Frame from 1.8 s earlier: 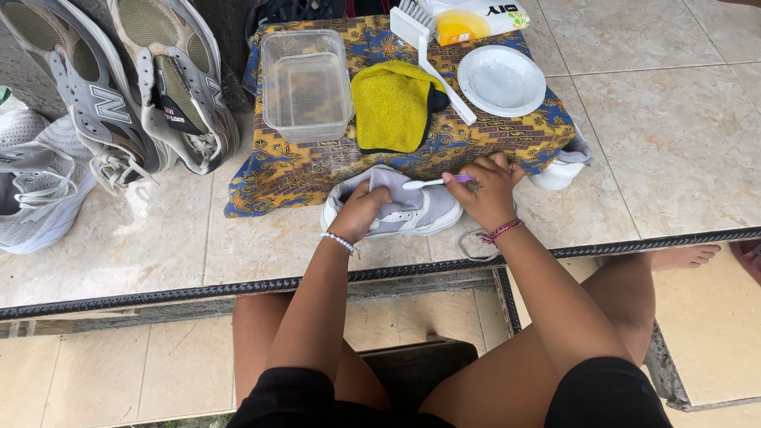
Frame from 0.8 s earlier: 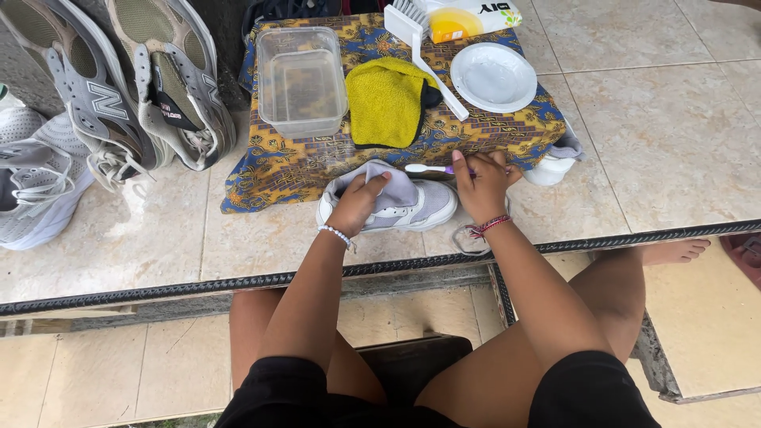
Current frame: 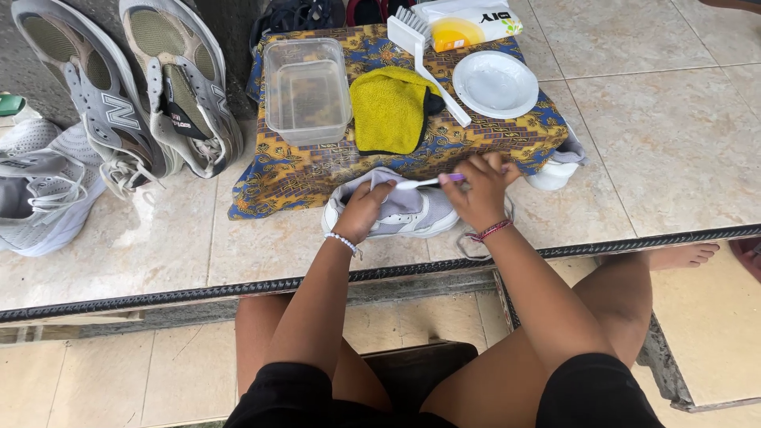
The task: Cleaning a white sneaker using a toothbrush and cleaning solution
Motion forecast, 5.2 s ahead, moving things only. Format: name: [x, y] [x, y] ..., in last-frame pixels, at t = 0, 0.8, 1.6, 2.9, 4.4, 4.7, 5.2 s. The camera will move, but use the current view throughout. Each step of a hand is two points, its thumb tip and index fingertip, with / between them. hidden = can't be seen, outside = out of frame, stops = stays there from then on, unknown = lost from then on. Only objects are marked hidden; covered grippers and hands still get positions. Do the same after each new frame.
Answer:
purple and white toothbrush: [442, 180] [435, 192] [434, 191] [440, 185] [441, 196] [433, 198] [432, 188]
left hand: [391, 183]/[398, 190] [393, 182]/[398, 190] [396, 179]/[409, 187] [396, 178]/[398, 187] [395, 177]/[401, 185] [406, 182]/[407, 190] [401, 175]/[405, 189]
right hand: [438, 175]/[458, 184] [422, 198]/[452, 192] [429, 193]/[447, 195] [436, 188]/[457, 192] [442, 200]/[459, 196] [430, 203]/[449, 201] [430, 191]/[453, 189]

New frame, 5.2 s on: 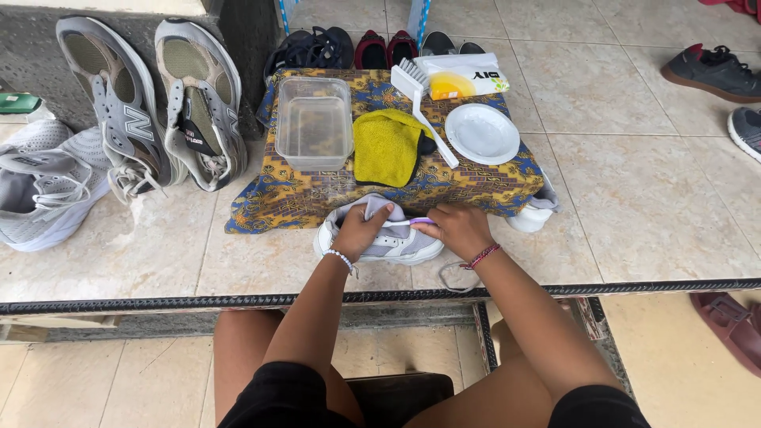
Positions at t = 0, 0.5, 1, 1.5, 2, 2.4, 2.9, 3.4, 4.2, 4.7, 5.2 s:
purple and white toothbrush: [417, 221] [415, 214] [413, 213] [411, 214] [414, 220] [427, 212] [422, 213] [413, 209] [376, 149] [337, 143] [364, 153]
left hand: [391, 207]/[392, 219] [390, 201]/[391, 218] [393, 199]/[394, 214] [385, 200]/[389, 212] [385, 201]/[390, 212] [383, 197]/[388, 210] [377, 199]/[385, 209] [377, 191]/[391, 201] [388, 205]/[388, 209] [385, 205]/[389, 208] [385, 198]/[387, 203]
right hand: [415, 224]/[436, 224] [410, 217]/[428, 218] [409, 217]/[420, 216] [407, 216]/[417, 220] [413, 222]/[422, 221] [426, 215]/[436, 214] [418, 216]/[431, 214] [408, 211]/[418, 209] [392, 161]/[387, 152] [349, 148]/[351, 157] [382, 153]/[384, 167]

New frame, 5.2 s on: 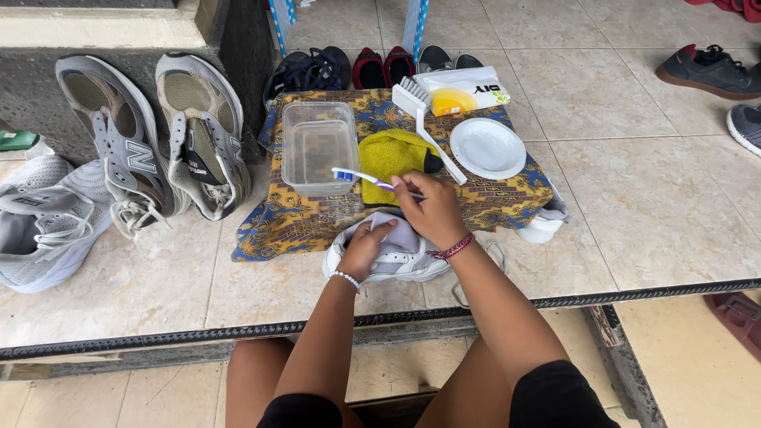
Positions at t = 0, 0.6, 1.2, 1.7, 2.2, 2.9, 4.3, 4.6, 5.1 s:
purple and white toothbrush: [377, 182] [426, 235] [414, 246] [438, 233] [423, 239] [433, 233] [422, 242] [420, 245] [434, 229]
right hand: [395, 181]/[398, 194] [427, 223]/[441, 236] [416, 232]/[432, 245] [433, 222]/[453, 236] [418, 226]/[432, 240] [433, 217]/[447, 230] [405, 238]/[429, 243] [407, 237]/[427, 248] [431, 214]/[449, 234]

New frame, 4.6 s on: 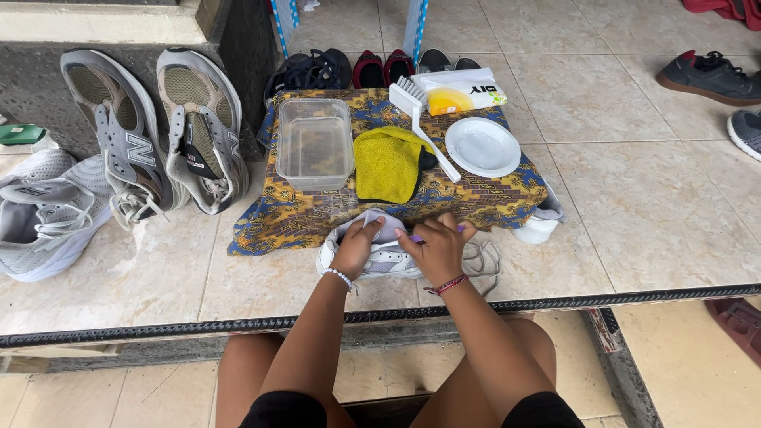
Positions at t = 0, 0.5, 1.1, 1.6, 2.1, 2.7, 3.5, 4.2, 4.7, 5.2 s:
purple and white toothbrush: [411, 239] [424, 222] [414, 236] [425, 223] [413, 237] [413, 232] [415, 232] [425, 227] [434, 218] [429, 220]
left hand: [383, 219]/[391, 228] [383, 218]/[392, 226] [384, 219]/[389, 226] [386, 218]/[392, 225] [384, 218]/[389, 224] [385, 219]/[392, 225] [388, 219]/[395, 224] [383, 219]/[389, 224] [381, 217]/[386, 223] [395, 204]/[397, 223]
right hand: [398, 231]/[418, 243] [422, 208]/[439, 228] [404, 224]/[425, 232] [423, 208]/[441, 220] [403, 223]/[420, 235] [411, 217]/[424, 228] [413, 217]/[428, 231] [425, 210]/[441, 225] [430, 212]/[442, 221] [432, 206]/[442, 221]

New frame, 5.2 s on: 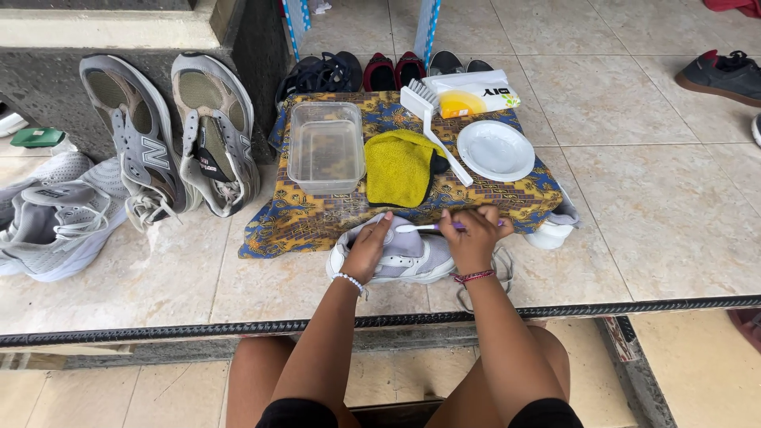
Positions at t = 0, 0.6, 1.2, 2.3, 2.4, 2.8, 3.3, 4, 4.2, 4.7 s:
purple and white toothbrush: [440, 226] [441, 226] [445, 240] [448, 245] [450, 240] [450, 237] [446, 241] [440, 241] [447, 234] [424, 243]
left hand: [406, 210]/[408, 229] [396, 213]/[405, 231] [420, 239]/[412, 242] [403, 248]/[397, 258] [402, 246]/[398, 257] [401, 240]/[399, 252] [407, 243]/[404, 252] [400, 227]/[404, 235] [397, 224]/[400, 234] [397, 220]/[403, 234]
right hand: [443, 212]/[454, 227] [446, 212]/[456, 227] [447, 224]/[458, 243] [455, 229]/[464, 247] [458, 226]/[466, 244] [458, 223]/[464, 242] [450, 224]/[458, 244] [443, 225]/[453, 242] [454, 219]/[463, 238] [429, 226]/[438, 242]

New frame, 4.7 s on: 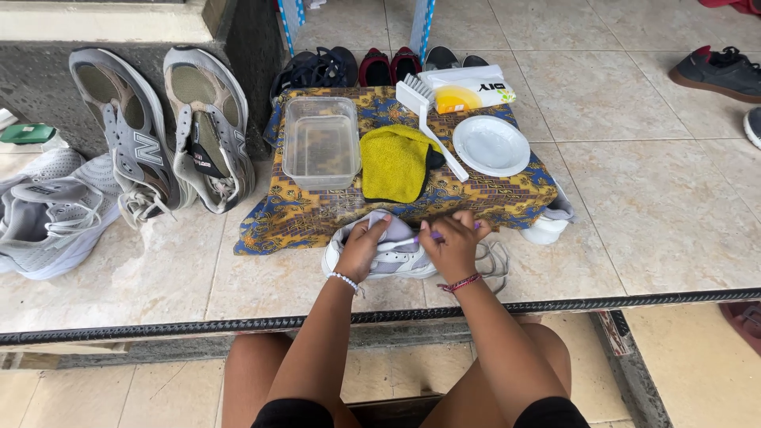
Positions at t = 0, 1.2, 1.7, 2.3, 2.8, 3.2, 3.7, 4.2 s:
purple and white toothbrush: [420, 239] [384, 150] [356, 151] [365, 155] [343, 175] [403, 213] [431, 217] [413, 235]
left hand: [393, 216]/[398, 230] [391, 212]/[390, 233] [388, 216]/[386, 240] [389, 212]/[383, 235] [386, 215]/[386, 237] [410, 211]/[399, 225] [385, 209]/[395, 219] [387, 211]/[398, 223]
right hand: [424, 222]/[434, 238] [407, 170]/[397, 152] [376, 166]/[353, 150] [393, 169]/[373, 154] [371, 180]/[349, 168] [420, 222]/[403, 208] [431, 224]/[438, 216] [415, 241]/[420, 234]

